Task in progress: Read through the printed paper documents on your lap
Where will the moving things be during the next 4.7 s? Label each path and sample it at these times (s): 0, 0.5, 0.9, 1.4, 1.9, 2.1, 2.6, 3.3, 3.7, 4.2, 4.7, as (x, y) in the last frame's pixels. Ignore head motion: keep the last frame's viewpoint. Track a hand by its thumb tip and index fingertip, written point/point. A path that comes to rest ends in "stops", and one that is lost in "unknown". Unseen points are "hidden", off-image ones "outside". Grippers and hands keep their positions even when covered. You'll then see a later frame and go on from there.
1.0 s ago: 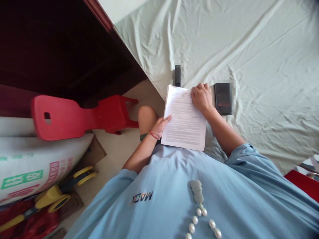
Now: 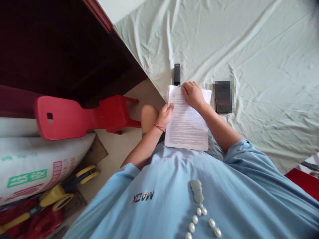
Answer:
left hand: (174, 102)/(175, 105) (178, 104)/(179, 108) (179, 99)/(179, 103) (175, 93)/(177, 101) (176, 91)/(180, 97) (178, 90)/(178, 99) (180, 92)/(175, 102) unknown
right hand: (182, 87)/(179, 90) (182, 88)/(176, 84) (180, 84)/(179, 89) (176, 89)/(172, 86) (181, 85)/(175, 84) (180, 88)/(173, 84) (177, 91)/(170, 86) (178, 87)/(177, 91) (181, 83)/(183, 90) (183, 81)/(184, 87) (181, 86)/(183, 91)

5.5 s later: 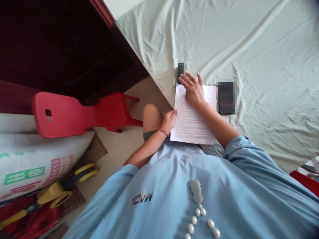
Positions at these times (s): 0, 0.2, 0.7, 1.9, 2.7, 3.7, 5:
stack of printed white papers: (194, 114) (194, 115) (195, 115) (188, 117) (187, 116) (189, 112) (187, 110)
left hand: (178, 109)/(177, 118) (178, 109)/(177, 118) (179, 111)/(181, 117) (181, 118)/(179, 117) (179, 124)/(178, 125) (171, 118)/(175, 121) (171, 116)/(175, 119)
right hand: (183, 85)/(176, 81) (184, 87)/(176, 83) (189, 86)/(179, 79) (203, 114)/(204, 106) (202, 116)/(200, 109) (207, 113)/(210, 122) (206, 115)/(207, 120)

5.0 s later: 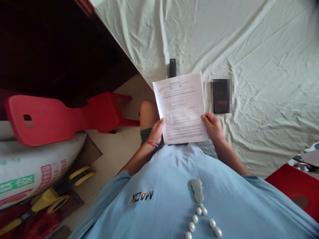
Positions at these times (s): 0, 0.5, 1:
right hand: (201, 115)/(202, 120) (204, 116)/(204, 120) (206, 121)/(207, 124)

